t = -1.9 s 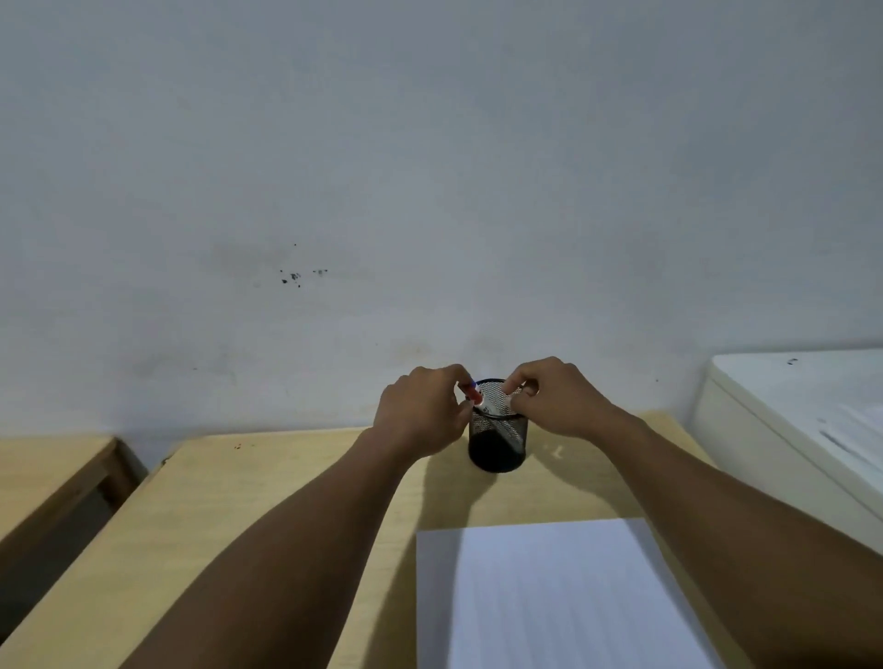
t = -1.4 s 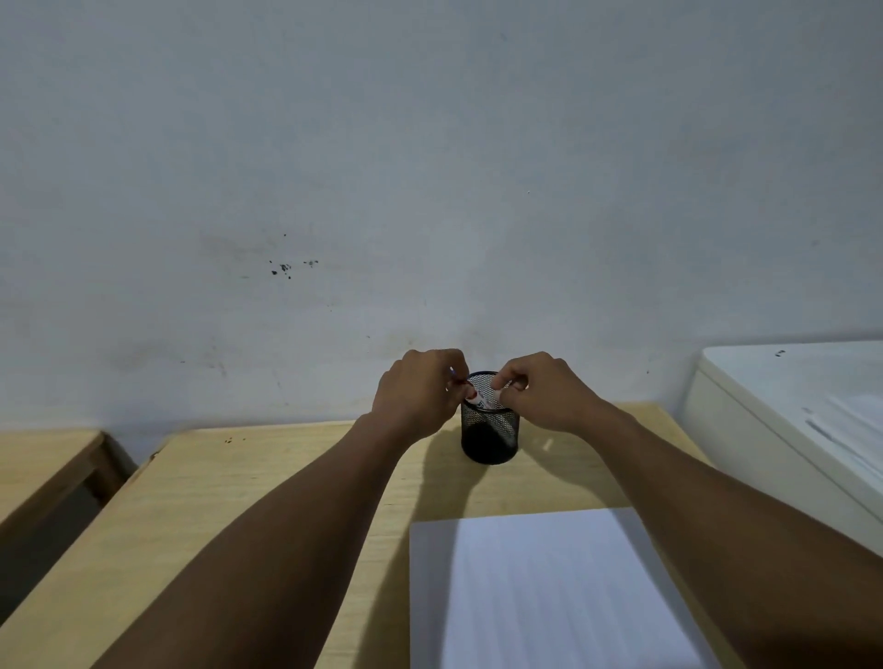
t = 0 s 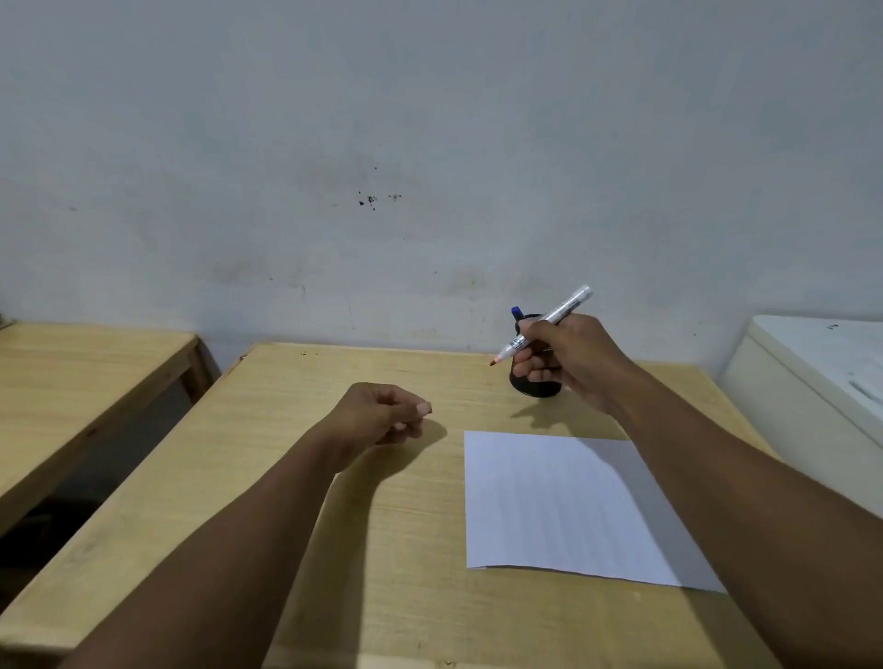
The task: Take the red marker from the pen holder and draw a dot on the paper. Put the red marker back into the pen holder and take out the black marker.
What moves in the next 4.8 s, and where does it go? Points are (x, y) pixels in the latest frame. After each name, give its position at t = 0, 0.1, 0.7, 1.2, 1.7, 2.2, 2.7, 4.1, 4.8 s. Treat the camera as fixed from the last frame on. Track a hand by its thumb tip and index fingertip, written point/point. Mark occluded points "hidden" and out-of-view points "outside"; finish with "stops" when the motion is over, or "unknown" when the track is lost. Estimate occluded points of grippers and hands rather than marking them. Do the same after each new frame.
red marker: (542, 324) (535, 332) (523, 403) (516, 407) (515, 409) (545, 356) (561, 334) (537, 336) (537, 336)
black marker: hidden hidden (530, 338) (530, 338) (530, 338) (530, 338) hidden hidden (508, 294)
red marker cap: (426, 406) (418, 413) (445, 436) (446, 437) (446, 437) (449, 401) (488, 356) (524, 325) (524, 325)
black marker cap: hidden hidden (523, 324) (523, 324) (523, 324) (523, 324) (523, 324) hidden (492, 272)
left hand: (425, 410)/(425, 416) (423, 421)/(426, 420) (473, 447)/(455, 421) (483, 462)/(456, 421) (485, 462)/(457, 422) (447, 402)/(448, 403) (485, 358)/(489, 356) (514, 313)/(520, 307) (488, 260)/(494, 261)
right hand: (521, 326)/(518, 341) (515, 338)/(508, 348) (492, 411)/(490, 415) (481, 419)/(486, 424) (479, 426)/(484, 430) (510, 363)/(507, 365) (530, 336)/(525, 344) (575, 323)/(574, 334) (557, 314)/(553, 324)

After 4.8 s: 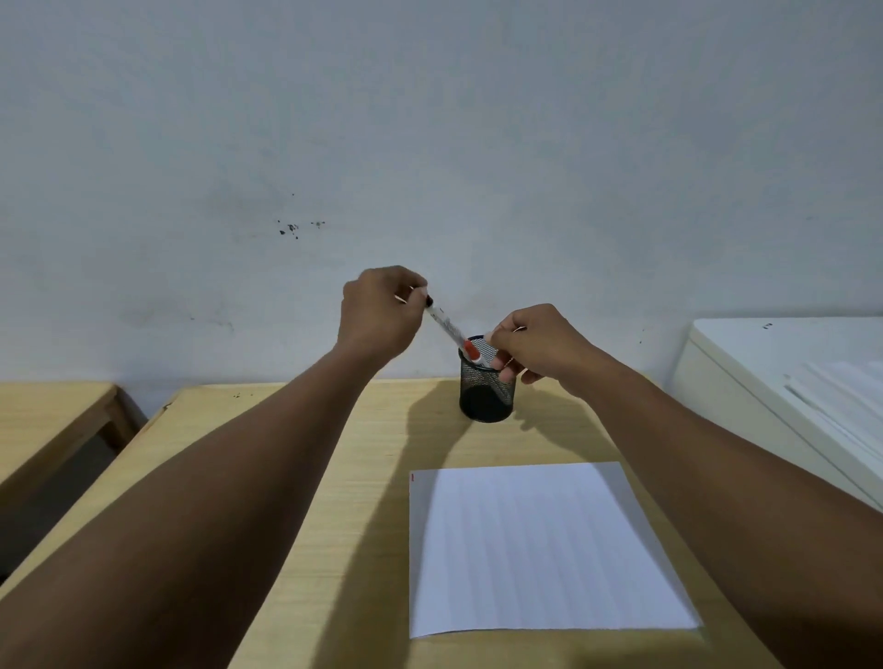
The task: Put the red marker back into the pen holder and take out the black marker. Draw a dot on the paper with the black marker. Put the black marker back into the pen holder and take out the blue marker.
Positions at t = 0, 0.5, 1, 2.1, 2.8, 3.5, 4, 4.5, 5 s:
black marker: (444, 321) (401, 362) (461, 357) (461, 451) (489, 374) (493, 355) (470, 356) (479, 365) (479, 365)
blue marker: (465, 351) (465, 351) (465, 351) (465, 351) (465, 351) (465, 351) (465, 351) (477, 358) (443, 315)
black marker cap: (425, 299) (351, 383) (342, 440) (386, 482) (400, 405) (439, 368) (456, 359) (470, 352) (470, 352)
blue marker cap: (459, 338) (459, 338) (459, 338) (459, 338) (459, 338) (459, 338) (459, 338) (457, 340) (398, 302)
left hand: (418, 288)/(426, 288) (348, 378)/(356, 380) (343, 442)/(342, 448) (426, 509)/(402, 457) (391, 413)/(391, 407) (435, 370)/(434, 375) (461, 339)/(453, 338) (453, 346)/(464, 340) (387, 296)/(392, 303)
right hand: (496, 339)/(494, 349) (394, 344)/(397, 373) (446, 361)/(440, 379) (430, 467)/(433, 468) (464, 373)/(458, 378) (469, 345)/(461, 358) (509, 343)/(519, 362) (507, 343)/(511, 354) (451, 332)/(457, 355)

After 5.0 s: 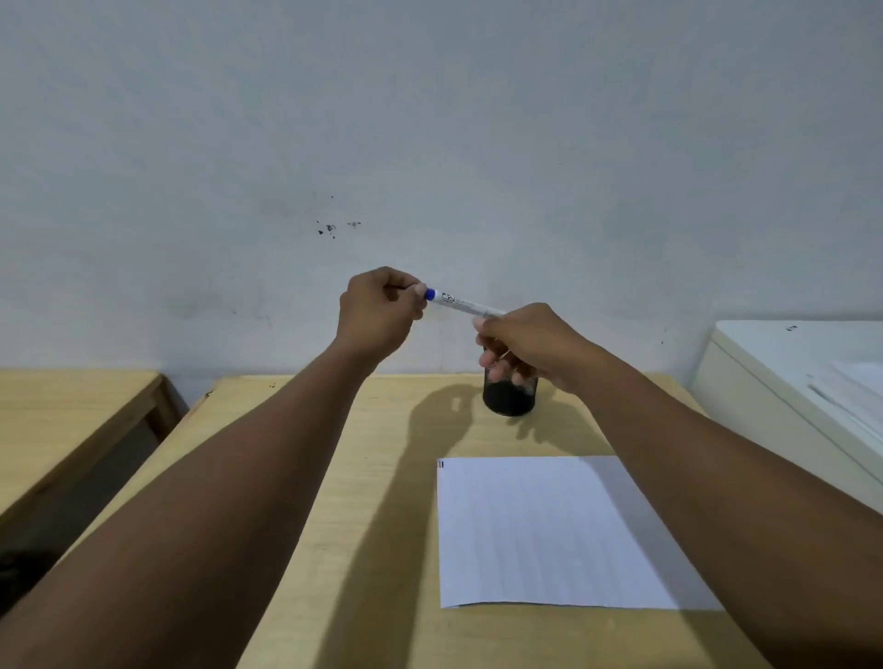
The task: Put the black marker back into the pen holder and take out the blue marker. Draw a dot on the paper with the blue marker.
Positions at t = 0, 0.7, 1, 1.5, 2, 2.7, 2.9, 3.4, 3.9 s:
blue marker: (469, 308) (494, 374) (489, 421) (489, 431) (498, 421) (512, 353) (515, 354) (488, 335) (515, 358)
blue marker cap: (428, 294) (364, 447) (409, 459) (413, 464) (414, 463) (444, 373) (450, 367) (451, 335) hidden
left hand: (417, 289)/(421, 295) (353, 446)/(354, 452) (411, 469)/(416, 468) (452, 489)/(430, 454) (439, 476)/(426, 459) (440, 374)/(441, 373) (446, 370)/(449, 369) (464, 334)/(457, 340) (512, 335)/(503, 322)
right hand: (477, 323)/(481, 346) (481, 383)/(474, 392) (471, 428)/(461, 432) (460, 447)/(460, 449) (468, 435)/(465, 439) (481, 356)/(475, 354) (482, 352)/(479, 355) (497, 321)/(509, 359) (539, 334)/(545, 344)

